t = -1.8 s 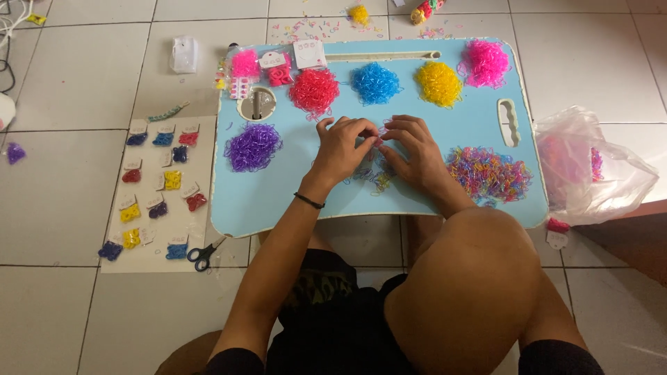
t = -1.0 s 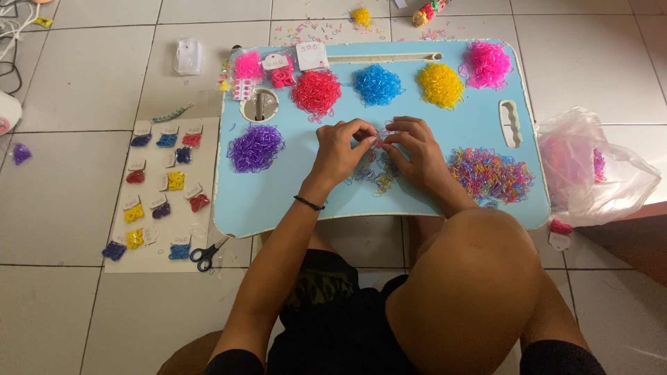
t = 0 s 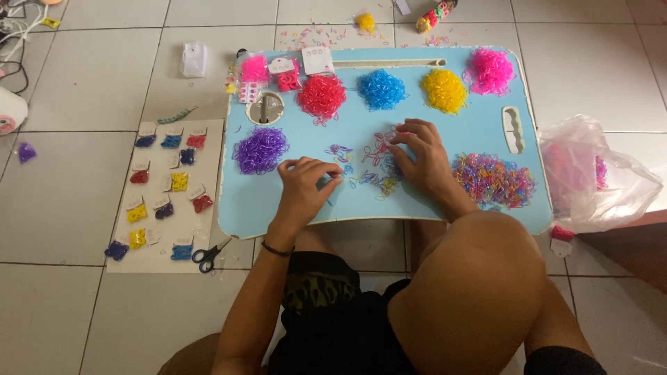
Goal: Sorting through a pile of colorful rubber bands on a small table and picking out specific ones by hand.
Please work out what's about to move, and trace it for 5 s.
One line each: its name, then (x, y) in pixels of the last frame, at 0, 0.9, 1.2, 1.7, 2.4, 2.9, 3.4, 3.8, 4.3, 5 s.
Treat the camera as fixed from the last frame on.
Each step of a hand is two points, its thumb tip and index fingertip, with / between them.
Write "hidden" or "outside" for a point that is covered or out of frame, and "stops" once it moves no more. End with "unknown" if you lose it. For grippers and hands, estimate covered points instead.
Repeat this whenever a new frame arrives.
left hand: (341, 180)/(342, 172) (335, 152)/(331, 152) (374, 133)/(379, 131) (335, 157)/(336, 154) (337, 154)/(339, 150) (360, 158)/(361, 151) (378, 155)/(376, 154) (381, 160)/(380, 154) (354, 155)/(356, 152) (381, 151)/(378, 149)
right hand: (392, 147)/(390, 142) (392, 146)/(392, 142) (392, 147)/(392, 144) (392, 146)/(392, 142) (393, 146)/(392, 142) (377, 167)/(376, 158) (383, 162)/(380, 158) (382, 162)/(378, 158) (394, 142)/(394, 137) (398, 141)/(396, 135)

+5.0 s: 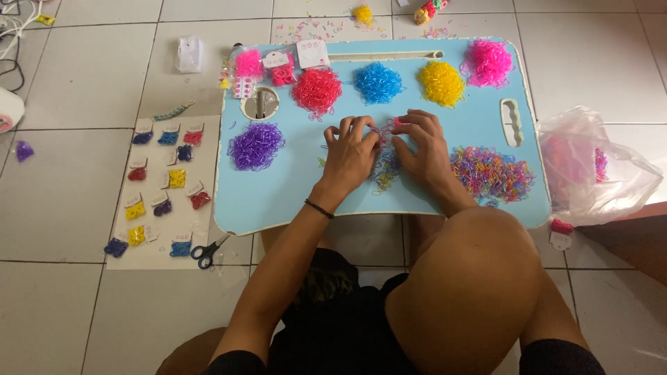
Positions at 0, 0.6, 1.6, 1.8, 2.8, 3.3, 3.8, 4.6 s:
left hand: (377, 147)/(374, 145) (354, 163)/(354, 155) (341, 155)/(339, 155) (366, 157)/(364, 156) (327, 145)/(330, 139) (351, 148)/(347, 147) (369, 154)/(370, 152) (341, 157)/(340, 152)
right hand: (393, 137)/(391, 131) (394, 138)/(392, 133) (383, 149)/(382, 141) (372, 165)/(369, 156) (384, 142)/(382, 138) (375, 154)/(374, 148) (376, 159)/(374, 154) (389, 137)/(385, 135)

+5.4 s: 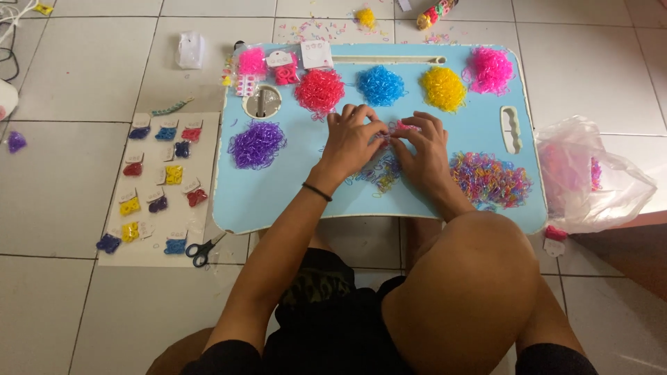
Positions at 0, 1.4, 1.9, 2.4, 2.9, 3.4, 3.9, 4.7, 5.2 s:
left hand: (380, 138)/(383, 132) (329, 141)/(331, 138) (324, 142)/(316, 145) (376, 137)/(371, 131) (376, 168)/(374, 149) (374, 146)/(369, 142) (383, 157)/(380, 132) (378, 142)/(377, 132) (378, 154)/(378, 132)
right hand: (393, 138)/(390, 134) (393, 141)/(392, 139) (377, 164)/(376, 156) (396, 142)/(392, 138) (399, 134)/(395, 126) (385, 157)/(382, 156) (395, 142)/(392, 143) (394, 145)/(390, 145) (389, 161)/(383, 159)

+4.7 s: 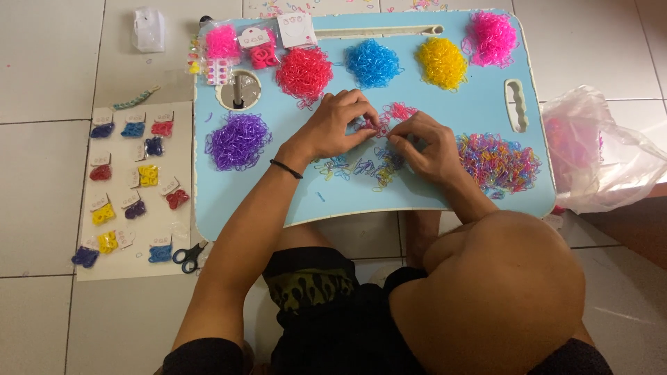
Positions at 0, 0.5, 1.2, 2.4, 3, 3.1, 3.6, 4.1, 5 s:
left hand: (377, 135)/(375, 123) (377, 146)/(375, 121) (376, 141)/(375, 120) (372, 140)/(375, 119) (373, 138)/(375, 120) (374, 138)/(376, 120) (375, 137)/(374, 123) (362, 137)/(360, 119) (364, 145)/(368, 117)
right hand: (396, 138)/(390, 137) (392, 156)/(384, 153) (394, 149)/(383, 146) (383, 168)/(375, 156) (381, 164)/(373, 155) (380, 172)/(372, 160) (386, 172)/(376, 160) (407, 125)/(401, 107) (399, 133)/(397, 108)

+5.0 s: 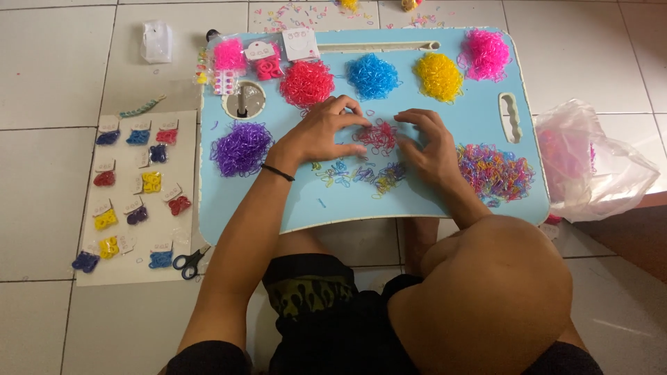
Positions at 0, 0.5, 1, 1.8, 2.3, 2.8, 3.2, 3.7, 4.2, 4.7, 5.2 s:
bunch of red rubber bands: (378, 136) (379, 135) (374, 134) hidden hidden (382, 133) (386, 138) (391, 143) (395, 139) (416, 105) (331, 52)
left hand: (364, 153)/(368, 126) (369, 138)/(374, 114) (360, 117)/(369, 104) (341, 88)/(341, 82) (340, 87)/(341, 81) (337, 86)/(339, 80) (342, 90)/(341, 84) (342, 91)/(343, 85) (344, 91)/(345, 87) (342, 90)/(345, 89) (363, 127)/(346, 137)
right hand: (399, 142)/(396, 118) (380, 143)/(387, 114) (377, 157)/(374, 118) (370, 133)/(365, 126) (375, 143)/(363, 136) (410, 157)/(403, 150) (379, 154)/(360, 142) (401, 141)/(382, 141) (398, 130)/(390, 135) (422, 100)/(419, 94) (323, 48)/(322, 41)

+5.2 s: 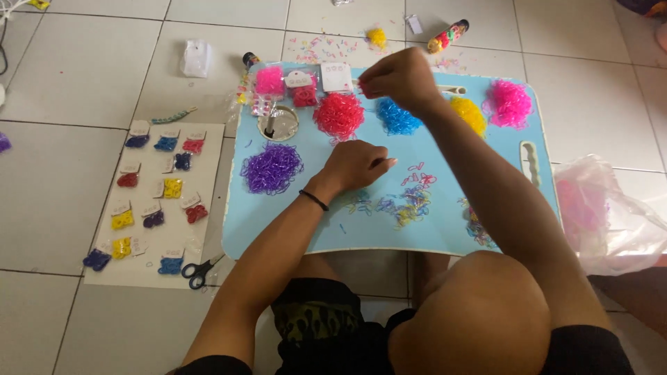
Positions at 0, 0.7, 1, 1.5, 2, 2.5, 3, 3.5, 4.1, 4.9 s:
bunch of red rubber bands: (368, 87) (336, 103) hidden hidden hidden hidden hidden hidden hidden hidden
small clump of pink-red rubber bands: (420, 176) (420, 176) (420, 176) (420, 176) (417, 178) (417, 174) (418, 171) (415, 172) (407, 176) (411, 154)
right hand: (362, 84)/(361, 77) (345, 100)/(334, 98) (356, 107)/(345, 99) (445, 169)/(441, 168) (435, 175)/(421, 180) (436, 166)/(422, 168) (440, 161)/(428, 156) (408, 181)/(403, 159) (411, 179)/(405, 178) (414, 152)/(410, 146)

